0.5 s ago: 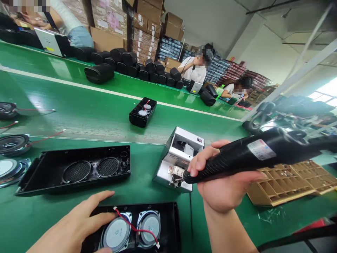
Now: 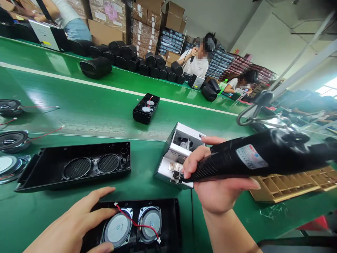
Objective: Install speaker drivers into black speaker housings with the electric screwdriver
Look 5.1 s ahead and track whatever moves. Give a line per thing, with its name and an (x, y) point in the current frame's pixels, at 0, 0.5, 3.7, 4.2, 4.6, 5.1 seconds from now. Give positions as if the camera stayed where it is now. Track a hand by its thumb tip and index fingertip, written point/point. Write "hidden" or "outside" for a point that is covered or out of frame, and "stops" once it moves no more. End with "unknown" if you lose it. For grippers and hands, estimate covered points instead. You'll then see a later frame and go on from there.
black electric screwdriver: (247, 156) hidden hidden (62, 227) (54, 229) (65, 224)
black speaker housing with two drivers: hidden (140, 231) (131, 238) (115, 249) stops

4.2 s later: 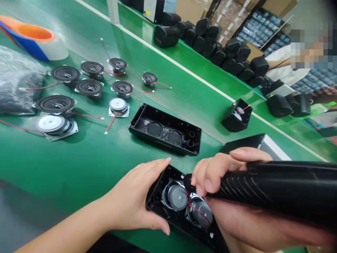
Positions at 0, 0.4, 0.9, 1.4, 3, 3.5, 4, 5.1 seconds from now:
black electric screwdriver: (269, 188) (236, 180) (263, 185) (261, 184) hidden hidden hidden hidden
black speaker housing with two drivers: (185, 207) (186, 207) (182, 205) (183, 202) (182, 204) (183, 204) (180, 201) (191, 208)
left hand: (168, 237)/(171, 161) (171, 237)/(172, 161) (165, 246)/(168, 162) (161, 236)/(166, 161) (165, 239)/(169, 161) (169, 239)/(173, 161) (171, 237)/(174, 161) (162, 208)/(165, 155)

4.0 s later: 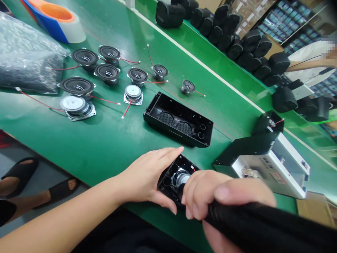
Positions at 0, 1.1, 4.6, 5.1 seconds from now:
black electric screwdriver: (263, 225) outside (328, 208) (328, 208)
black speaker housing with two drivers: (187, 186) (192, 186) (334, 124) (334, 124)
speaker driver with red wire: (188, 87) (188, 87) hidden (191, 194)
left hand: (179, 214)/(185, 149) (170, 190)/(176, 143) unknown

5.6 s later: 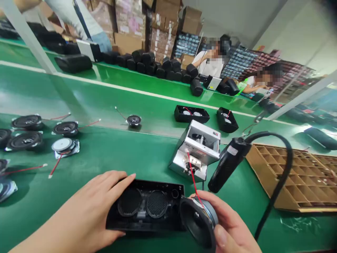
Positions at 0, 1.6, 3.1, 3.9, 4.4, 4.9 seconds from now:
black speaker housing: (146, 205) (149, 213) stops
speaker driver with red wire: (199, 221) (163, 206) (162, 209) (162, 206) stops
speaker driver with red wire: (134, 121) (134, 121) (85, 186) (70, 204) (105, 205) (139, 207)
right hand: (211, 231)/(195, 196) (171, 223)/(158, 203) (171, 206)/(162, 214) (176, 206)/(162, 208) (173, 214)/(159, 210) (166, 217)/(157, 208)

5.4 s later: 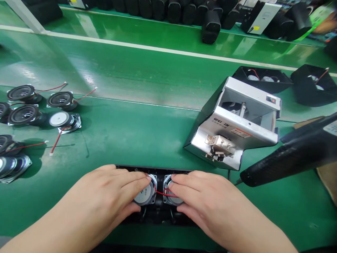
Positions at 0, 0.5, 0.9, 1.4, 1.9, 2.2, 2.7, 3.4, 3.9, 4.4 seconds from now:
black speaker housing: (159, 197) (159, 197) (159, 197) (159, 197) (159, 197) (164, 192) (154, 191) stops
left hand: (136, 188)/(151, 184) (138, 189)/(151, 184) (138, 192)/(152, 185) (137, 193)/(152, 186) (136, 194)/(153, 183) (151, 197)/(166, 187) (165, 191)/(179, 182) (165, 191)/(180, 182) (164, 192)/(180, 183) (164, 194)/(178, 183)
right hand: (177, 206)/(166, 192) (179, 203)/(168, 194) (181, 203)/(169, 196) (180, 203)/(169, 196) (196, 210)/(189, 195) (288, 175)/outside unknown

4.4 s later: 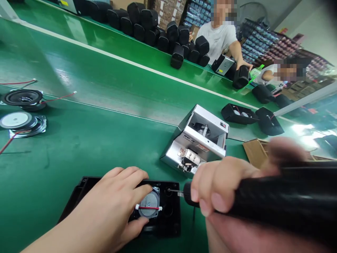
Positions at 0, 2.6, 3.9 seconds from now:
black electric screwdriver: (269, 197) (325, 195) outside
left hand: (137, 209)/(152, 195) (138, 210)/(152, 193) (150, 213)/(152, 200)

